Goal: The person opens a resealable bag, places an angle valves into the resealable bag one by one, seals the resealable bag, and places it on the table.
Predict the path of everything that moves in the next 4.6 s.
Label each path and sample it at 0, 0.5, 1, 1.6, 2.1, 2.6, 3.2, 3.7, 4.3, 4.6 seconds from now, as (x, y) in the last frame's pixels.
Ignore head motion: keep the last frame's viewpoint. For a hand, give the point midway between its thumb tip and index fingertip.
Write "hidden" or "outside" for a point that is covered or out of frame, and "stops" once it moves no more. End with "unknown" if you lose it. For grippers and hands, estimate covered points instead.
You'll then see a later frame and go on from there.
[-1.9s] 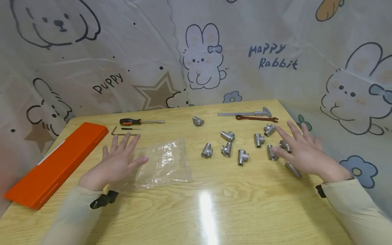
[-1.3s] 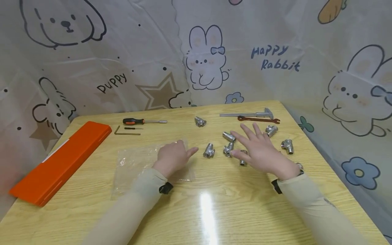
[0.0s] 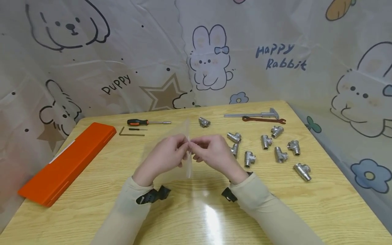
clear resealable plastic bag: (173, 155) (183, 156) (186, 152) (181, 153) (184, 154) (181, 144) (175, 146) (173, 151) (188, 155) (187, 162)
left hand: (190, 147) (188, 154) (168, 148) (163, 150) (173, 140) (164, 143) (157, 139) (154, 145) (175, 158) (185, 160)
right hand: (188, 144) (190, 151) (198, 149) (194, 149) (196, 149) (203, 146) (196, 150) (197, 151) (199, 149) (195, 155)

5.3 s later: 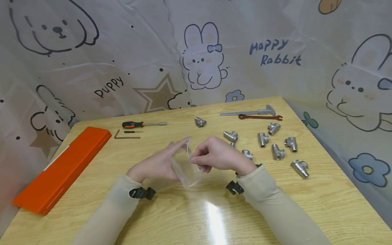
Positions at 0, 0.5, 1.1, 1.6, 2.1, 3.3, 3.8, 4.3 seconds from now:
clear resealable plastic bag: (181, 167) (182, 167) (176, 176) (175, 178) (173, 177) (167, 181) (170, 180) (171, 180)
steel angle valve: hidden hidden (210, 151) (208, 150) (206, 148) (178, 172) (178, 177) (178, 177)
left hand: (188, 156) (188, 158) (181, 167) (181, 168) (178, 166) (183, 175) (179, 172) (179, 171)
right hand: (193, 162) (201, 155) (213, 141) (210, 155) (204, 150) (175, 179) (205, 154) (231, 154)

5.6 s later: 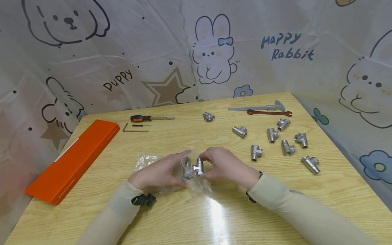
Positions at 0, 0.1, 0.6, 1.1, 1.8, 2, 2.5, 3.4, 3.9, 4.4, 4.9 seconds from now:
steel angle valve: (198, 167) (193, 170) (183, 169) (189, 171) (189, 171) (189, 171) (190, 171) (189, 171) hidden hidden hidden
steel angle valve: (256, 152) (256, 152) (256, 152) (256, 152) (256, 152) (257, 152) (252, 154) (205, 164) (185, 170) (192, 173) (194, 173)
right hand: (200, 168) (194, 169) (182, 174) (203, 160) (254, 150) (253, 152) (247, 153) (203, 164) (181, 175) (209, 153) (240, 130)

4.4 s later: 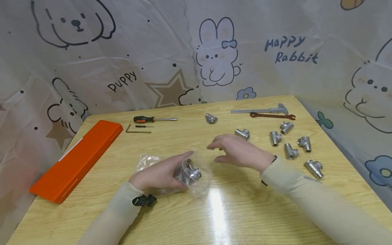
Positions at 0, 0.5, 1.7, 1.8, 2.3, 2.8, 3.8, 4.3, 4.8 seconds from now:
steel angle valve: (243, 134) (243, 134) (224, 157) (218, 162) (190, 172) (187, 173) hidden hidden hidden
steel angle valve: (211, 119) (211, 119) (211, 119) (211, 119) (211, 119) (211, 119) (211, 119) (210, 119) (213, 133)
right hand: (211, 155) (242, 132) (222, 157) (215, 163) (187, 173) (186, 173) (219, 118) (210, 120) (214, 134)

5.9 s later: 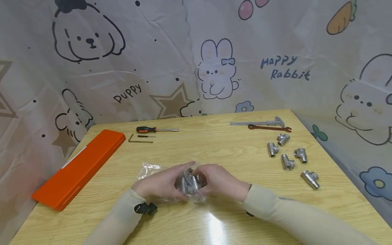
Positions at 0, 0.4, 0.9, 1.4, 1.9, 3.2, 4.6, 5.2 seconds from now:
steel angle valve: (311, 179) (311, 179) (311, 179) (311, 179) (309, 175) (188, 180) hidden hidden
steel angle valve: (288, 162) (288, 162) (288, 162) (288, 162) (288, 162) (288, 162) (287, 159) (270, 163)
right hand: (195, 185) (192, 186) (219, 177) (300, 174) (303, 176) (186, 183) (279, 159) (264, 163)

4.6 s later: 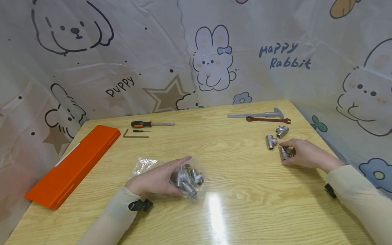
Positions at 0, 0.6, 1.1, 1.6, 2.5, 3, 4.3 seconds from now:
steel angle valve: (286, 153) (268, 158) (211, 176) (184, 177) hidden hidden hidden
steel angle valve: (271, 142) (271, 142) (271, 142) (271, 142) (271, 142) (272, 141) (189, 177)
right hand: (277, 153) (262, 158) (208, 178) (181, 185) (257, 139) (266, 141) (185, 178)

